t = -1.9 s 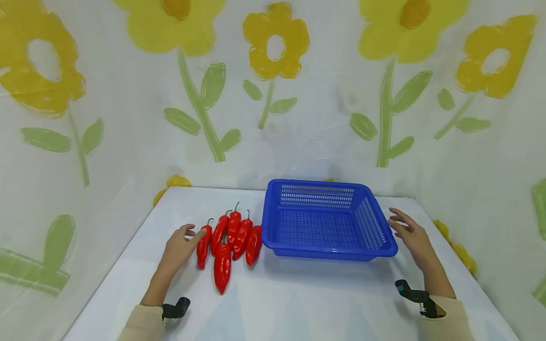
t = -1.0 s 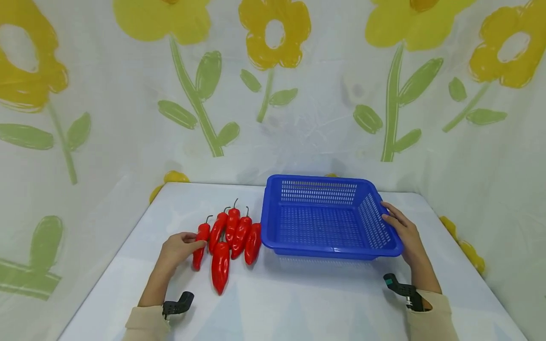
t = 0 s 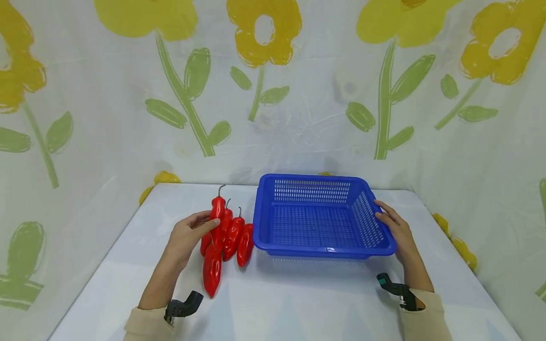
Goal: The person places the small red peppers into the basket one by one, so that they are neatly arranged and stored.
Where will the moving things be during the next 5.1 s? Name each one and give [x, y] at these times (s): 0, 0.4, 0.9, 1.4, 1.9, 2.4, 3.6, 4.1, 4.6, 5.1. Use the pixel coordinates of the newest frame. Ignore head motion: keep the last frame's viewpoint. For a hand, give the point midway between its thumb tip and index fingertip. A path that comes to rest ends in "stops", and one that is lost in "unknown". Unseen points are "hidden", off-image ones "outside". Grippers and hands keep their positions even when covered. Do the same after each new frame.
small red pepper: [218, 218] [238, 209] [264, 204] [287, 198] [305, 197] [325, 197] [347, 219] [347, 222] stops
left hand: [211, 217] [233, 207] [260, 199] [283, 193] [303, 193] [325, 194] [348, 215] [347, 218] [347, 212] [338, 202]

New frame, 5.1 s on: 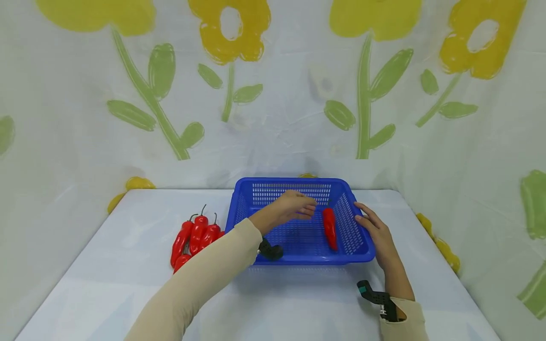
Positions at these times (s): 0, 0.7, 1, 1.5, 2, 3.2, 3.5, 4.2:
left hand: [315, 206] [277, 198] [257, 198] [215, 201] [184, 214] [174, 237] [175, 240] [171, 232]

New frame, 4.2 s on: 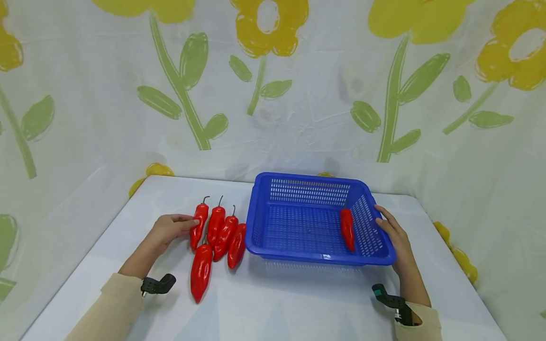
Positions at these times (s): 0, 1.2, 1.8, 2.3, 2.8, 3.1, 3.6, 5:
small red pepper: [198, 224] [238, 202] [263, 202] [280, 202] [297, 210] [306, 209] [317, 208] [332, 225]
left hand: [192, 222] [227, 199] [255, 197] [273, 197] [292, 205] [301, 204] [313, 205] [329, 222]

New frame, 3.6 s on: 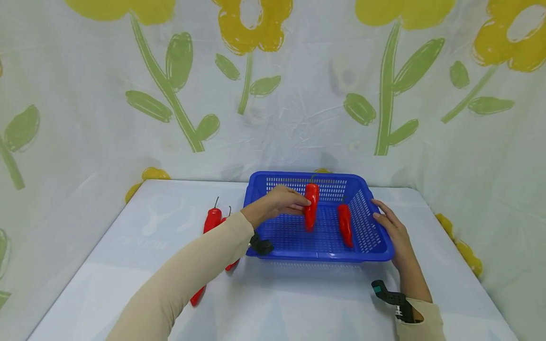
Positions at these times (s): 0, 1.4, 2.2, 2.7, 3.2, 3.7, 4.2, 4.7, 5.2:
small red pepper: [311, 206] [330, 222] [333, 228] stops
left hand: [308, 203] [326, 219] [326, 212] [315, 197] [289, 200] [264, 194] [236, 196] [212, 214] [196, 234]

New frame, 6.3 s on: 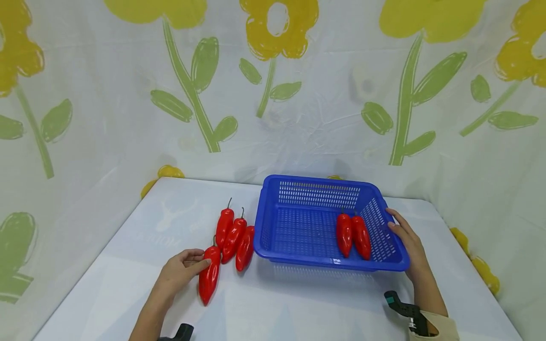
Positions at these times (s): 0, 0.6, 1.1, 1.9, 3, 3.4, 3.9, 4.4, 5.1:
small red pepper: [209, 275] [209, 276] [206, 270] [217, 245] [263, 212] [277, 208] [293, 202] [310, 200] [326, 218]
left hand: [204, 259] [204, 265] [200, 259] [210, 234] [255, 202] [270, 198] [287, 191] [305, 191] [321, 209]

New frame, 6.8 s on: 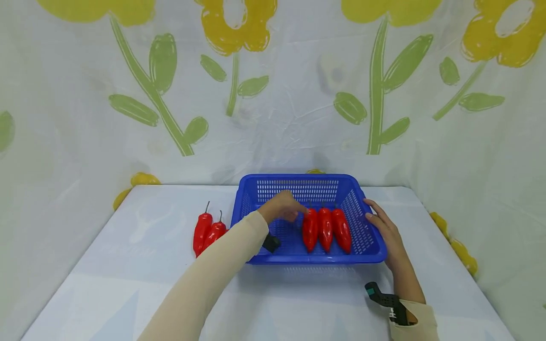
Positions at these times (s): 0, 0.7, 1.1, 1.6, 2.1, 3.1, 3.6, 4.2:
left hand: [300, 208] [288, 200] [269, 194] [233, 195] [207, 205] [190, 221] [191, 228] [191, 230]

